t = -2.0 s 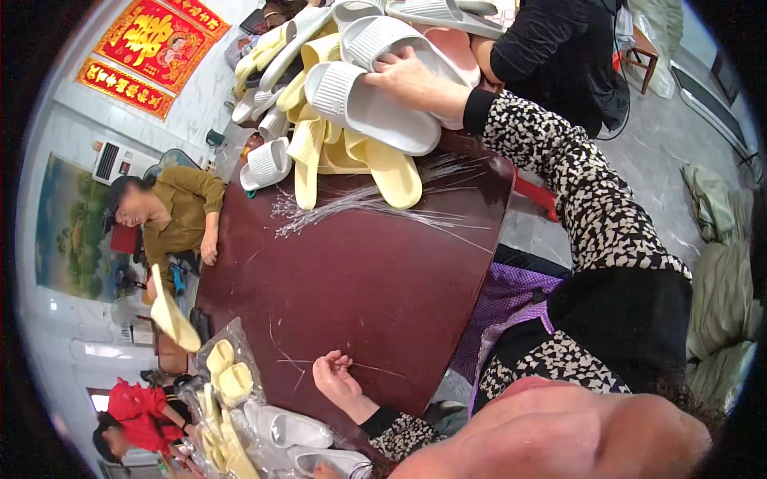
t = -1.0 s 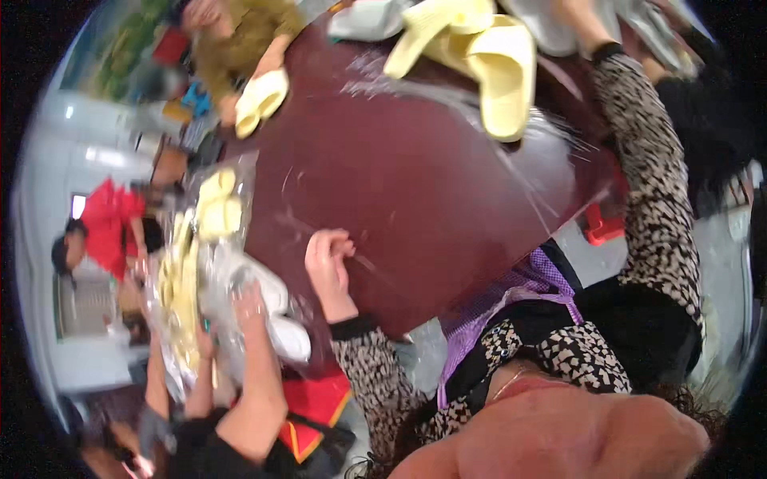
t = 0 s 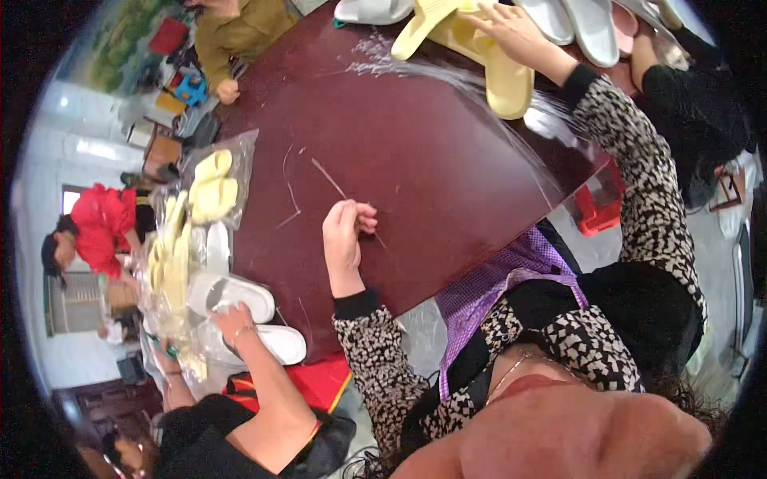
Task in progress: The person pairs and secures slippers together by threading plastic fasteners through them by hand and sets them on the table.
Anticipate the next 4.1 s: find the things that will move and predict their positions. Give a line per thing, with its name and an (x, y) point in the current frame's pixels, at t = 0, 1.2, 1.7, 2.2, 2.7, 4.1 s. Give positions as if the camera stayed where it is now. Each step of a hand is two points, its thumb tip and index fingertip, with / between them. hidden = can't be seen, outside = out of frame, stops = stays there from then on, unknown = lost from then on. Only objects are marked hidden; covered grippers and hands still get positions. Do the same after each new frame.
clear plastic fastener: (355, 208) (351, 208) (347, 214) (348, 208) (338, 210) (365, 186)
left hand: (352, 201)/(364, 206) (342, 207)/(355, 212) (340, 208)/(351, 213) (341, 203)/(353, 209) (334, 204)/(345, 209) (350, 177)/(360, 184)
right hand: (495, 31)/(471, 13) outside outside (497, 5)/outside (464, 164)/(447, 154) (400, 215)/(397, 217)

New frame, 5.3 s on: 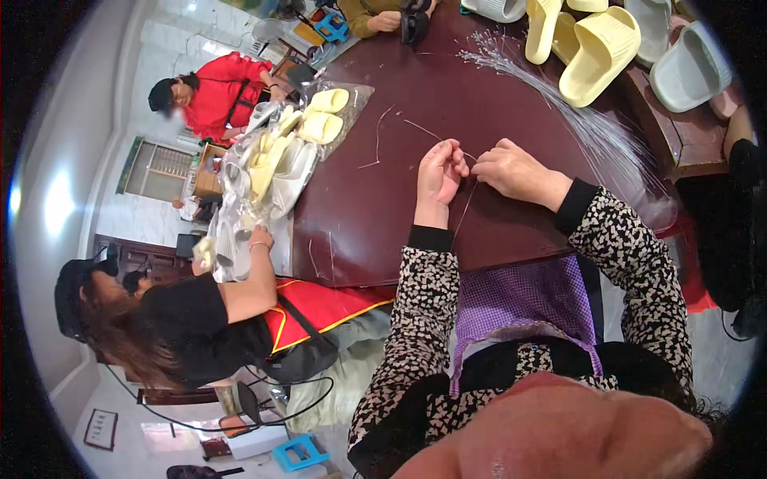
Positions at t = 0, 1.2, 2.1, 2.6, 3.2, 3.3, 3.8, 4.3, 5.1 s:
pair of light grey slippers: (259, 214) (259, 214) (259, 214) (259, 214) (301, 216) (304, 214) (355, 164) (460, 149) (478, 148)
clear plastic fastener: (458, 150) (462, 156) hidden hidden (531, 177) (530, 174) (527, 143) (540, 151) (498, 169)
left hand: (445, 141)/(455, 143) (455, 144)/(464, 147) (402, 166)/(393, 156) (338, 243)/(323, 239) (308, 216)/(301, 217) (304, 211)/(300, 214) (345, 157)/(343, 162) (450, 135)/(446, 137) (493, 178)/(492, 167)
right hand: (485, 180)/(480, 175) (480, 195)/(465, 186) (515, 133)/(504, 124) (596, 125)/(589, 114) (574, 151)/(568, 142) (574, 155)/(568, 145) (567, 157)/(563, 151) (556, 161)/(551, 155) (513, 174)/(508, 164)

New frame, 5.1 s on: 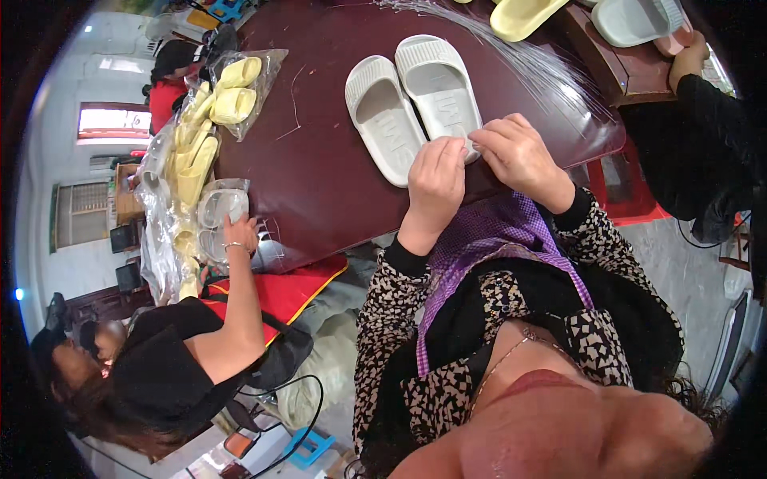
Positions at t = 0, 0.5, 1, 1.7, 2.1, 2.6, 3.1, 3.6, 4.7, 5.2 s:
pair of light grey slippers: (413, 110) (413, 110) (413, 110) (413, 110) (413, 110) (453, 117) (474, 130) (474, 129) (472, 157) (472, 158)
clear plastic fastener: (467, 143) (462, 188) (450, 177) (438, 101) (452, 72) (438, 70) (414, 82) (399, 60) (391, 99) (397, 104)
left hand: (462, 153)/(461, 142) (449, 195)/(449, 191) (438, 187)/(438, 182) (427, 107)/(424, 106) (434, 106)/(430, 108) (446, 121)/(442, 120) (466, 128)/(463, 127) (454, 125)/(452, 119) (382, 105)/(385, 104) (387, 106)/(389, 106)
right hand: (485, 147)/(479, 136) (481, 188)/(478, 179) (476, 180)/(475, 173) (455, 94)/(452, 90) (457, 36)/(467, 31) (431, 31)/(433, 22) (410, 70)/(412, 69) (397, 59)/(397, 61) (403, 100)/(404, 99) (406, 104)/(407, 100)

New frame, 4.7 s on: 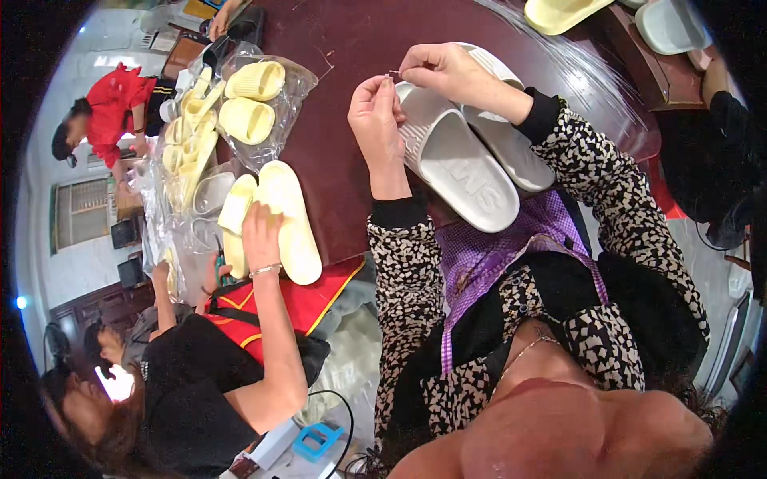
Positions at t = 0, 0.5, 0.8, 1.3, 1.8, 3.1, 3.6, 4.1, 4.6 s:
clear plastic fastener: (394, 74) (399, 80) (400, 83) (403, 88) (406, 70) hidden hidden hidden hidden
left hand: (385, 80)/(387, 80) (390, 81)/(391, 82) (393, 84)/(392, 84) (398, 88)/(398, 87) (352, 96)/(346, 89) (370, 96)/(367, 91) (443, 106)/(452, 105) unknown
right hand: (406, 74)/(407, 74) (409, 79)/(410, 77) (409, 81)/(410, 79) (410, 84)/(408, 83) (465, 130)/(465, 122) (559, 20)/(554, 13) (553, 84)/(552, 73) (546, 81)/(544, 72) (531, 54)/(529, 49)

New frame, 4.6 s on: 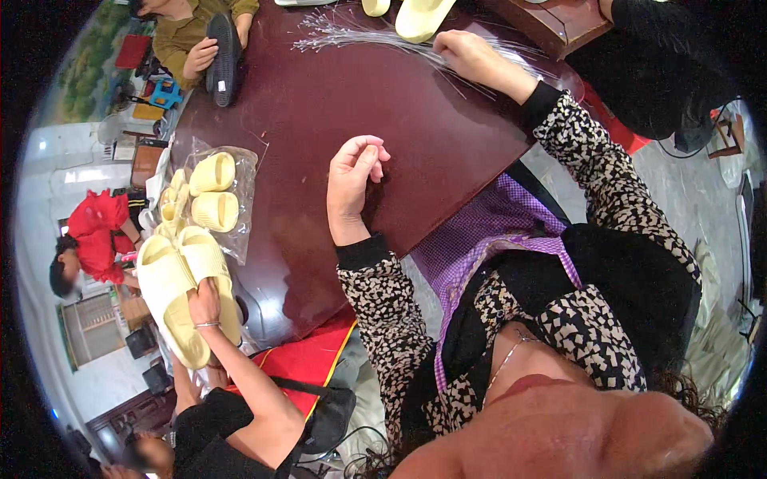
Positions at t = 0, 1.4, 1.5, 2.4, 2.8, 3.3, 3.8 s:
clear plastic fastener: (439, 57) (387, 76) (364, 97) (232, 222) (276, 200) (343, 145) (347, 191)
left hand: (371, 146)/(380, 141) (370, 107)/(380, 105) (363, 109)/(377, 107) (218, 232)/(229, 228) (265, 200)/(278, 199) (345, 154)/(347, 152) (335, 211)/(335, 211)
right hand: (441, 52)/(438, 49) (408, 69)/(399, 67) (402, 78)/(390, 70) (387, 100)/(383, 72) (379, 91)/(369, 76) (344, 136)/(341, 134) (362, 123)/(371, 135)

